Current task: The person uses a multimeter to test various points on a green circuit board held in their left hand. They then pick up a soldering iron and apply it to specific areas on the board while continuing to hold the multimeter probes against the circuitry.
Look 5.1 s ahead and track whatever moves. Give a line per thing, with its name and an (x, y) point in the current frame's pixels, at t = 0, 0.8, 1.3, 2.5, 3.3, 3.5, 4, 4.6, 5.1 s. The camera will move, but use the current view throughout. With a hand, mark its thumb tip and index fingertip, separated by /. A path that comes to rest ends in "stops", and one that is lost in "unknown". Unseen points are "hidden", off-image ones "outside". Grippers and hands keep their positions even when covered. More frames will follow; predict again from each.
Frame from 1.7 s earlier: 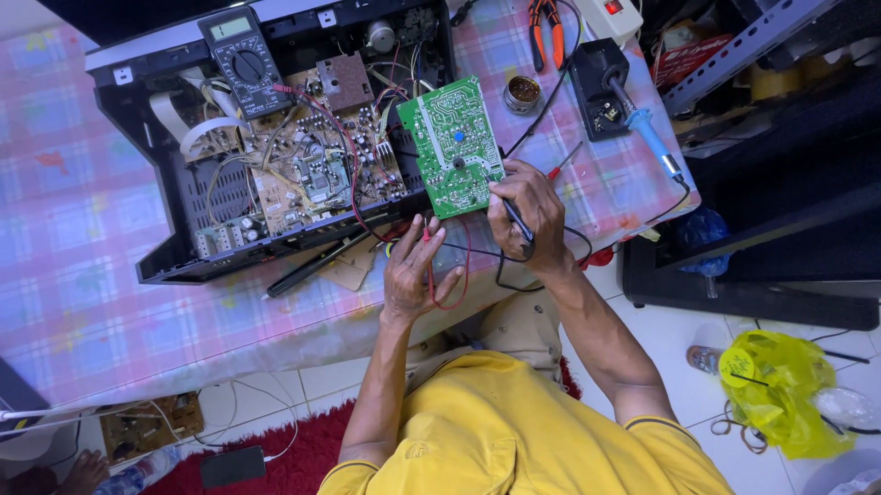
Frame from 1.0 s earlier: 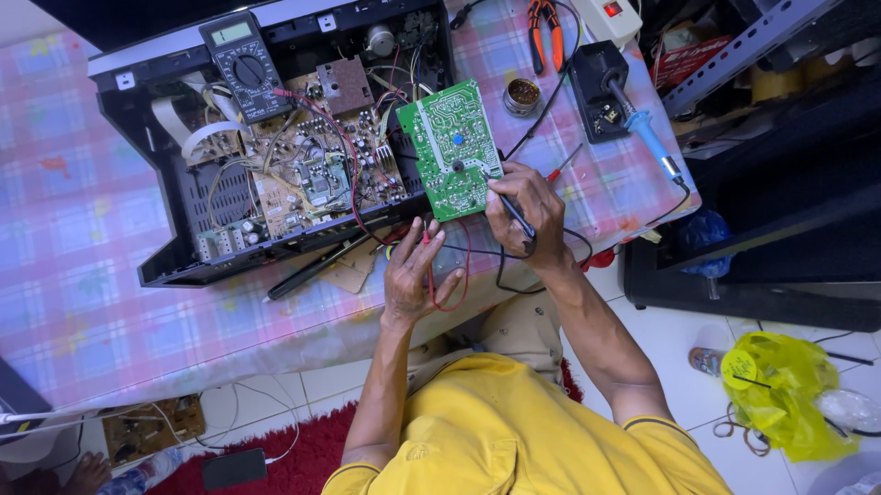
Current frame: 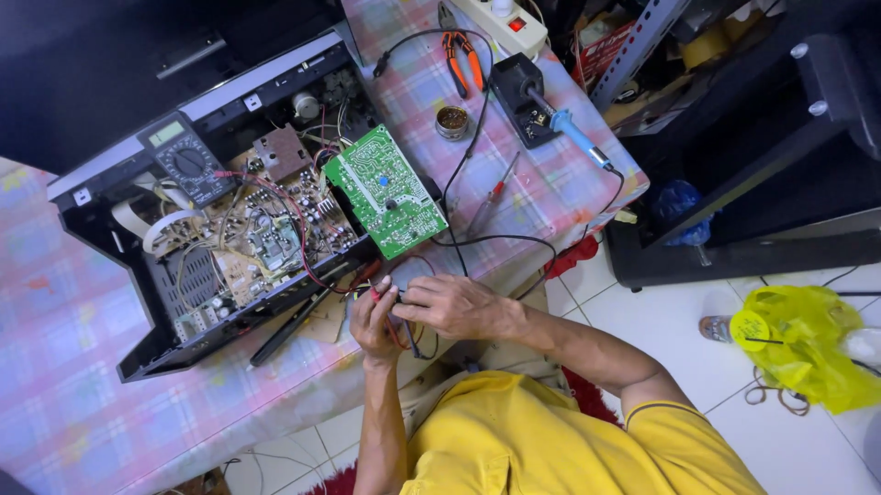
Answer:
blue-handled soldering iron: (566, 125) (566, 124) (619, 251) (511, 278) (485, 262) (474, 271) (465, 279) stops
black multimeter probe: (409, 327) (394, 316) (392, 318) (395, 328) stops
red multimeter probe: (377, 298) (387, 275) (388, 277) (379, 283) (381, 277) stops
left hand: (408, 305)/(397, 288) (405, 285)/(404, 273) (408, 287)/(403, 277) (396, 296)/(395, 277) (401, 293)/(388, 269) stops
right hand: (410, 314)/(400, 311) (593, 134)/(588, 129) (684, 298)/(669, 269) (525, 295)/(521, 280) (501, 279)/(497, 259) (488, 294)/(488, 273) (475, 304)/(474, 285) (479, 302)/(478, 281) (481, 300)/(479, 279)

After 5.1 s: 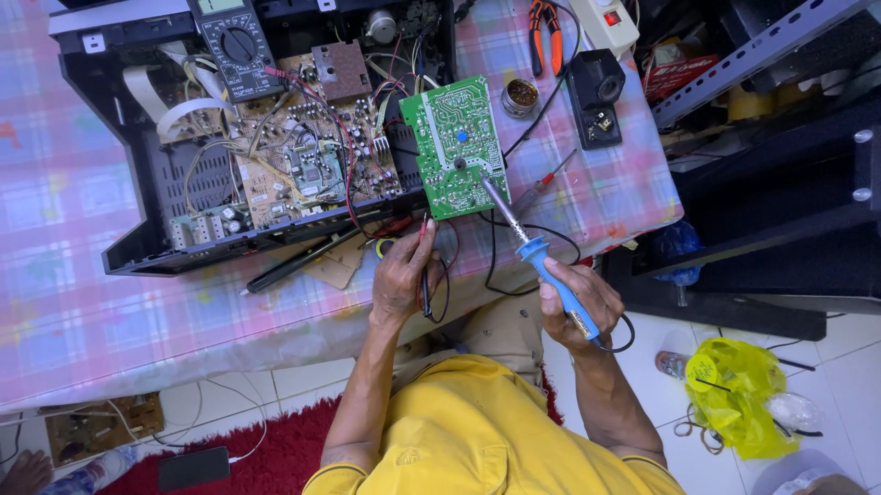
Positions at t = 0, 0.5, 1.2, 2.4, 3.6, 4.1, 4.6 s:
blue-handled soldering iron: (538, 257) (541, 256) (541, 257) (541, 257) (549, 255) (553, 248) (564, 237)
right hand: (544, 286)/(543, 265) (548, 284)/(548, 262) (547, 284)/(547, 263) (549, 286)/(547, 263) (557, 284)/(557, 261) (560, 273)/(560, 252) (579, 257)/(574, 240)

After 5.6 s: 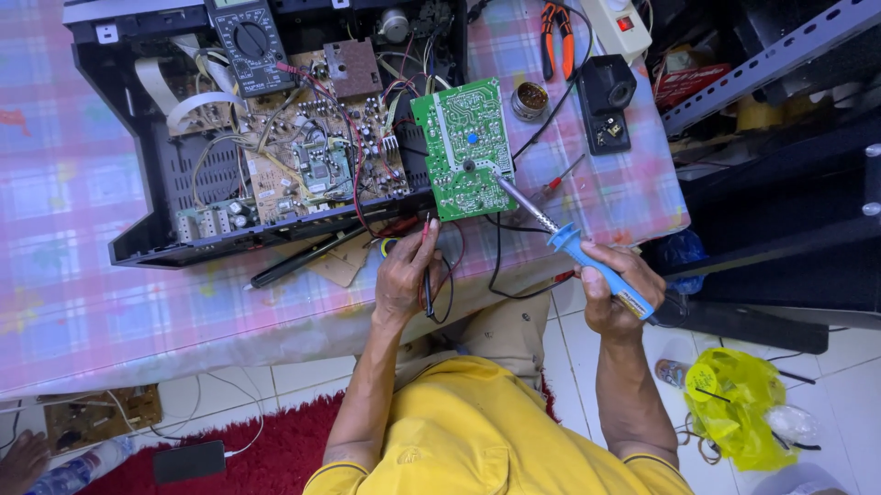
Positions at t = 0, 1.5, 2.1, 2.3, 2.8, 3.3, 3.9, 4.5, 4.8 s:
blue-handled soldering iron: (570, 243) (553, 244) (557, 248) (554, 246) (558, 247) (554, 246) (554, 244) (542, 242) (543, 239)
right hand: (587, 265)/(582, 247) (568, 265)/(562, 249) (573, 271)/(569, 251) (566, 268)/(563, 250) (575, 270)/(570, 251) (570, 268)/(565, 250) (571, 267)/(566, 249) (556, 262)/(551, 243) (555, 261)/(551, 244)

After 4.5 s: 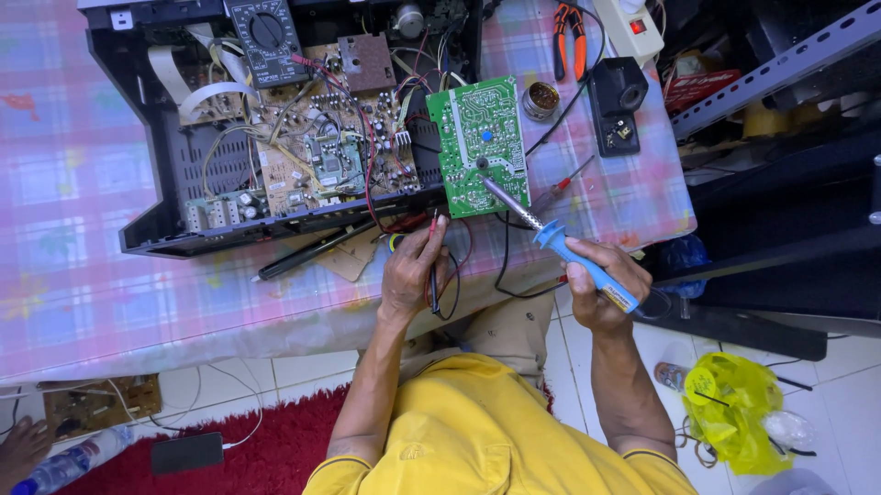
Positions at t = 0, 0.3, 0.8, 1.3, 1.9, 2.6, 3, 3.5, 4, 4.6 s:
blue-handled soldering iron: (556, 241) (557, 238) (559, 237) (564, 247) (595, 247) (565, 231) stops
right hand: (570, 261)/(564, 242) (569, 260)/(565, 243) (576, 257)/(567, 239) (581, 271)/(574, 249) (616, 271)/(613, 248) (575, 254)/(570, 233) (575, 251)/(568, 231) (569, 253)/(564, 234) (576, 256)/(574, 239) (570, 255)/(566, 238)

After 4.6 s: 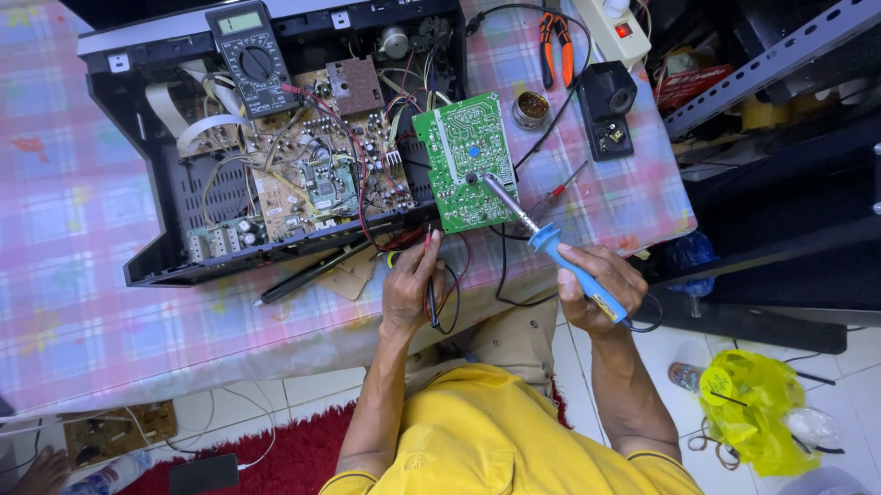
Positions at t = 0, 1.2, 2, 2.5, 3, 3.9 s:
blue-handled soldering iron: (551, 243) (551, 243) (553, 240) (604, 138) (590, 132) (564, 117)
right hand: (561, 267)/(557, 250) (562, 267)/(556, 248) (567, 265)/(564, 247) (645, 103)/(636, 127) (626, 93)/(611, 118) (588, 74)/(585, 99)

